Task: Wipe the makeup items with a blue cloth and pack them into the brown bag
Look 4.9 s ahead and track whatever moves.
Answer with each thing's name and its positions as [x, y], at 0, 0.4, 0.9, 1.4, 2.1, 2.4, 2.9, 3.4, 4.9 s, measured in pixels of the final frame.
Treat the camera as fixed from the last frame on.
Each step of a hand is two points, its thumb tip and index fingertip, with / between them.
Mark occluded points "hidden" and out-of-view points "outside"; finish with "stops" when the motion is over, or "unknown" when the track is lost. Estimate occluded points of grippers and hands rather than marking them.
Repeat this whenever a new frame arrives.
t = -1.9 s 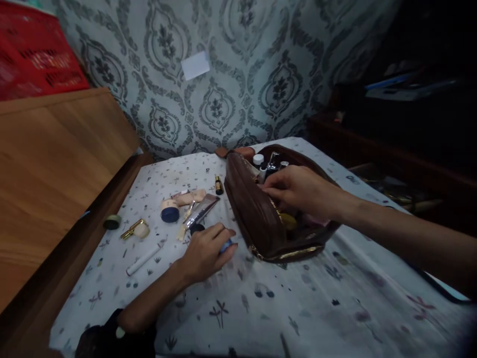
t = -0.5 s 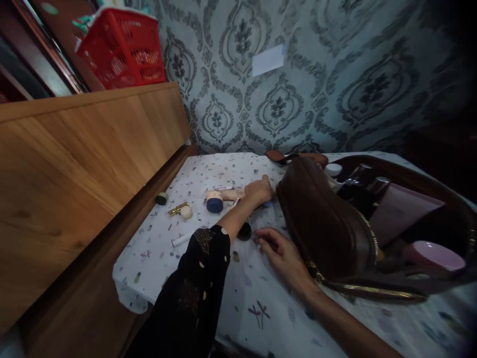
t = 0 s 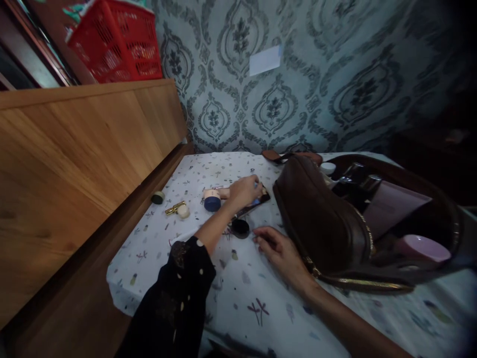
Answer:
blue cloth: [232, 202] [207, 202] [191, 209] [208, 209] [218, 224] [216, 222] [237, 207] [259, 192] [241, 262]
small gold and black cosmetic bottle: [265, 189] [265, 189] [265, 189] [265, 189] [265, 189] [265, 189] [266, 192] [263, 188] [258, 245]
left hand: [258, 185]/[257, 184] [219, 193]/[215, 191] [210, 201]/[204, 204] [219, 199]/[218, 199] [230, 214]/[231, 212] [227, 207]/[227, 211] [262, 195]/[270, 190] [268, 194]/[264, 191] [258, 231]/[245, 244]
right hand: [256, 238]/[252, 235] [256, 237]/[252, 234] [257, 238]/[252, 235] [257, 239]/[251, 235] [257, 239]/[252, 235] [258, 239]/[251, 234] [259, 240]/[255, 234] [260, 234]/[261, 216] [260, 236]/[259, 253]

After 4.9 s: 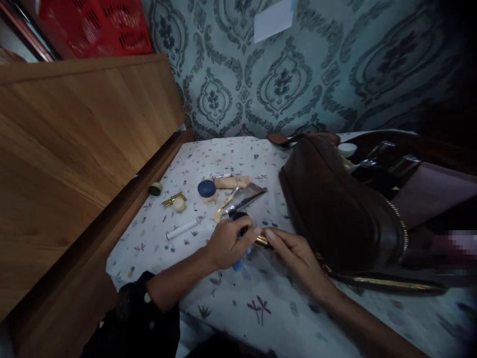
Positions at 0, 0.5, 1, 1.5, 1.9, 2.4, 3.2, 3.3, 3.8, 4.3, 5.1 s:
blue cloth: [240, 260] [237, 243] [240, 252] [237, 244] [248, 238] [241, 243] [235, 240] [236, 239] [234, 237] [235, 237] [247, 254]
small gold and black cosmetic bottle: [261, 240] [263, 236] [256, 243] [261, 229] [260, 228] [257, 234] [262, 236] [264, 235] [263, 234] [258, 231] [269, 259]
left hand: [260, 226]/[245, 239] [241, 216]/[242, 226] [252, 217]/[252, 230] [248, 207]/[245, 216] [246, 214]/[250, 215] [254, 225]/[265, 222] [252, 219]/[255, 220] [253, 219]/[258, 215] [253, 218]/[250, 223] [254, 220]/[250, 222] [252, 230]/[249, 243]
right hand: [262, 231]/[262, 248] [265, 223]/[270, 243] [260, 234]/[268, 254] [255, 242]/[249, 225] [250, 242]/[250, 239] [249, 247]/[261, 255] [254, 243]/[264, 243] [256, 241]/[266, 242] [256, 239]/[264, 239] [260, 232]/[267, 249] [263, 233]/[255, 261]

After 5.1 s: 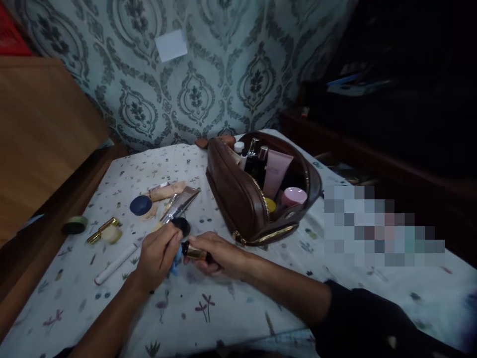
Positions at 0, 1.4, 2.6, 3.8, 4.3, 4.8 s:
blue cloth: [177, 259] [174, 247] [172, 262] [215, 178] hidden hidden
small gold and black cosmetic bottle: [196, 254] [197, 226] [196, 239] [271, 117] hidden hidden
left hand: [178, 233]/[179, 246] [176, 215]/[182, 223] [178, 213]/[183, 231] [224, 158]/[234, 164] stops
right hand: [186, 233]/[188, 262] [185, 238]/[187, 226] [198, 237]/[190, 232] [267, 118]/[267, 118] unknown

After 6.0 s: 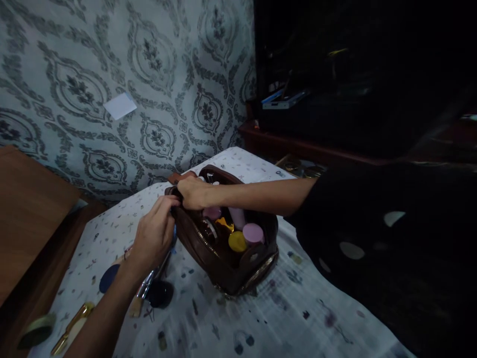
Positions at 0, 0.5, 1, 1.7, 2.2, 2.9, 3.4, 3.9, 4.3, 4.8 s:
blue cloth: [174, 234] [173, 236] [173, 239] [174, 239] [177, 236] [184, 249] [128, 306] [134, 308] [131, 308] [130, 319]
cream tube with metallic cap: [140, 297] [140, 297] [140, 297] [140, 297] [140, 297] [140, 297] [140, 297] [140, 297] [130, 280] [129, 286]
left hand: [170, 212]/[181, 207] [170, 214]/[181, 209] [169, 214]/[180, 209] [171, 214]/[183, 205] [171, 211]/[180, 203] [177, 235]/[175, 220] [125, 277]/[131, 272] [134, 280]/[138, 277] [134, 285]/[141, 279] [135, 294]/[136, 289]
right hand: [185, 204]/[184, 199] [192, 202]/[186, 196] [182, 205]/[180, 198] [189, 205]/[181, 201] [187, 187]/[187, 192] [183, 219]/[174, 212] [154, 313]/[152, 322] [151, 306]/[140, 291] [158, 304]/[143, 294] [155, 302]/[148, 291]

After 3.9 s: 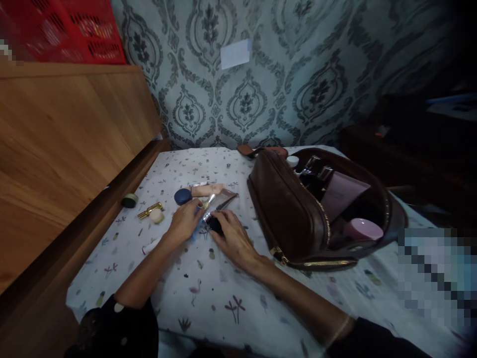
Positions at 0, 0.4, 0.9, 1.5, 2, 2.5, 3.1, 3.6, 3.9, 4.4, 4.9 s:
blue cloth: [198, 225] [196, 224] [191, 230] [194, 230] [200, 230] [201, 229] [217, 234] [209, 233] [207, 236] [202, 236] [201, 237]
cream tube with metallic cap: [207, 203] [210, 204] [205, 209] [224, 226] [235, 233] [236, 231] [238, 229] [241, 228] [235, 230] [223, 234] [223, 234]
left hand: [204, 207]/[204, 208] [203, 210]/[206, 210] [199, 217]/[198, 214] [207, 235]/[207, 231] [213, 235]/[211, 231] [213, 232]/[213, 227] [229, 238]/[227, 219] [225, 235]/[221, 227] [223, 240]/[220, 231] [219, 243]/[219, 235] [217, 245]/[216, 236]
right hand: [214, 231]/[208, 217] [217, 233]/[210, 220] [218, 230]/[215, 220] [224, 221]/[225, 216] [231, 227]/[239, 226] [232, 222]/[241, 224] [233, 230]/[243, 230] [243, 211]/[242, 218] [237, 216]/[240, 223] [230, 223]/[230, 216] [229, 227]/[228, 216]

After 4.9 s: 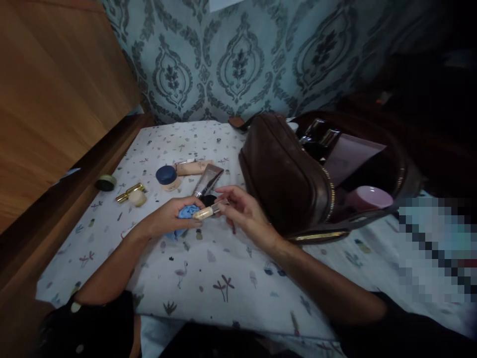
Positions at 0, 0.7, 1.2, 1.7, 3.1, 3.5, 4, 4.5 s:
blue cloth: [185, 217] [188, 215] [183, 206] [172, 218] [181, 208] [212, 217] [205, 220] [203, 222]
cream tube with metallic cap: [206, 212] [208, 200] [214, 216] [208, 228] [203, 207] [204, 197] [200, 195] [199, 194]
left hand: [202, 224]/[202, 215] [204, 210]/[198, 197] [191, 185]/[194, 179] [193, 194]/[192, 201] [185, 186]/[187, 186] [209, 200]/[215, 196] [204, 198]/[212, 200] [201, 199]/[211, 194]
right hand: [215, 205]/[215, 193] [211, 211]/[212, 205] [211, 208]/[210, 213] [200, 222]/[205, 227] [204, 212]/[209, 220] [209, 208]/[212, 219] [207, 211]/[213, 223] [205, 212]/[211, 227]

